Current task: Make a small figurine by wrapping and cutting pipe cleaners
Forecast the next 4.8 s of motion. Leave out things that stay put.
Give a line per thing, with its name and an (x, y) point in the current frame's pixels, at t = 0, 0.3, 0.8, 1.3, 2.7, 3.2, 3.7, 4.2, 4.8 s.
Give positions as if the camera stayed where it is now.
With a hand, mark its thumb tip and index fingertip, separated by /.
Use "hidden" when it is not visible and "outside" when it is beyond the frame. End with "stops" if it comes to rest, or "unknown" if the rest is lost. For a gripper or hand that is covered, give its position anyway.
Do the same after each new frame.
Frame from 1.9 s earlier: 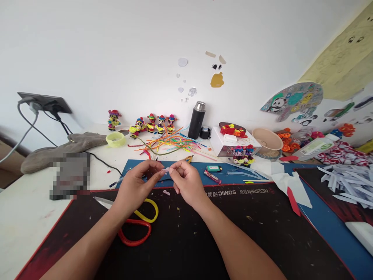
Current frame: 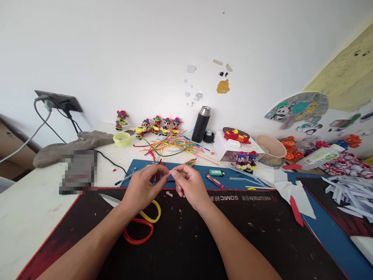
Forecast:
left hand: (168, 174)/(168, 175) (169, 174)/(168, 176) (170, 171)/(166, 174) (171, 173)/(169, 173) (172, 172)/(167, 175) (172, 171)/(167, 175) (174, 173)/(169, 175) (174, 173)/(167, 181) (171, 170)/(169, 184)

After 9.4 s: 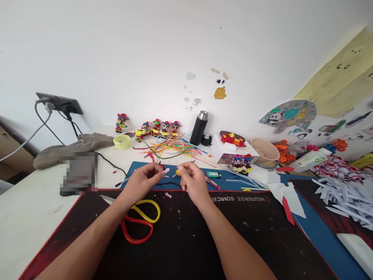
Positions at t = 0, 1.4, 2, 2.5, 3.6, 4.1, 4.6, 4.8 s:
small pale pink pipe cleaner piece: (166, 170) (165, 169) (164, 169) (154, 161) (165, 166) (169, 173) stops
pink lighter: (213, 184) (208, 182) (194, 195) (171, 178) (179, 170) stops
left hand: (167, 171)/(162, 177) (166, 171)/(162, 174) (166, 171)/(162, 175) (155, 162)/(152, 167) (166, 168)/(160, 174) (170, 172)/(165, 178) stops
right hand: (178, 166)/(178, 170) (208, 182)/(211, 181) (187, 185)/(193, 188) (166, 172)/(170, 174) (171, 166)/(170, 173) (170, 168)/(175, 173) stops

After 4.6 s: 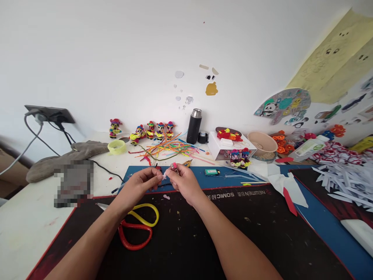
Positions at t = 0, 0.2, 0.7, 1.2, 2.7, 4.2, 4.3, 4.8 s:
small pale pink pipe cleaner piece: (164, 175) (164, 175) (159, 170) (157, 170) (159, 173) stops
pink lighter: (175, 169) (174, 169) (172, 169) (169, 174) (169, 181) stops
right hand: (165, 170)/(169, 174) (164, 170)/(169, 175) (172, 161)/(165, 175) (161, 171)/(167, 177) (159, 179)/(168, 188) (161, 179)/(166, 187) (161, 179)/(167, 187) (160, 182)/(166, 190)

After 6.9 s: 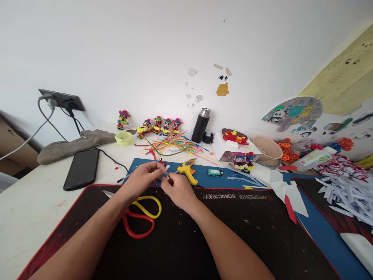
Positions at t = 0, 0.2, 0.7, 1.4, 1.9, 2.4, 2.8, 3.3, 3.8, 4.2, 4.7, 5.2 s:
pink lighter: (168, 179) (170, 176) (174, 172) (180, 165) (179, 166) (180, 165) (180, 165) (179, 166) (179, 166) (179, 166) (178, 171) (174, 176)

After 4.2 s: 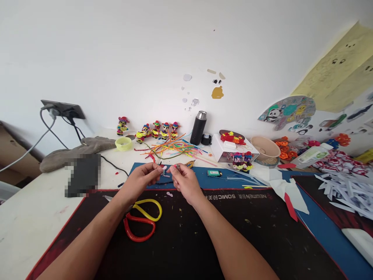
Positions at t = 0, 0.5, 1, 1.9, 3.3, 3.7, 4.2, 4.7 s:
small pale pink pipe cleaner piece: (164, 167) (162, 168) (164, 171) (165, 175) (166, 175) (166, 176) (166, 175) (164, 170)
pink lighter: (177, 169) (176, 173) (173, 178) (172, 181) (170, 182) (169, 183) (169, 183) (173, 172)
left hand: (166, 168)/(159, 177) (163, 168)/(157, 176) (165, 170)/(159, 178) (166, 175)/(161, 181) (167, 174)/(162, 181) (169, 175)/(163, 181) (168, 174)/(162, 181) (166, 170)/(160, 178)
right hand: (170, 166)/(169, 173) (166, 170)/(166, 179) (162, 176)/(174, 187) (165, 180)/(171, 188) (163, 182)/(169, 190) (163, 183)/(166, 191) (162, 183)/(166, 190) (166, 171)/(172, 178)

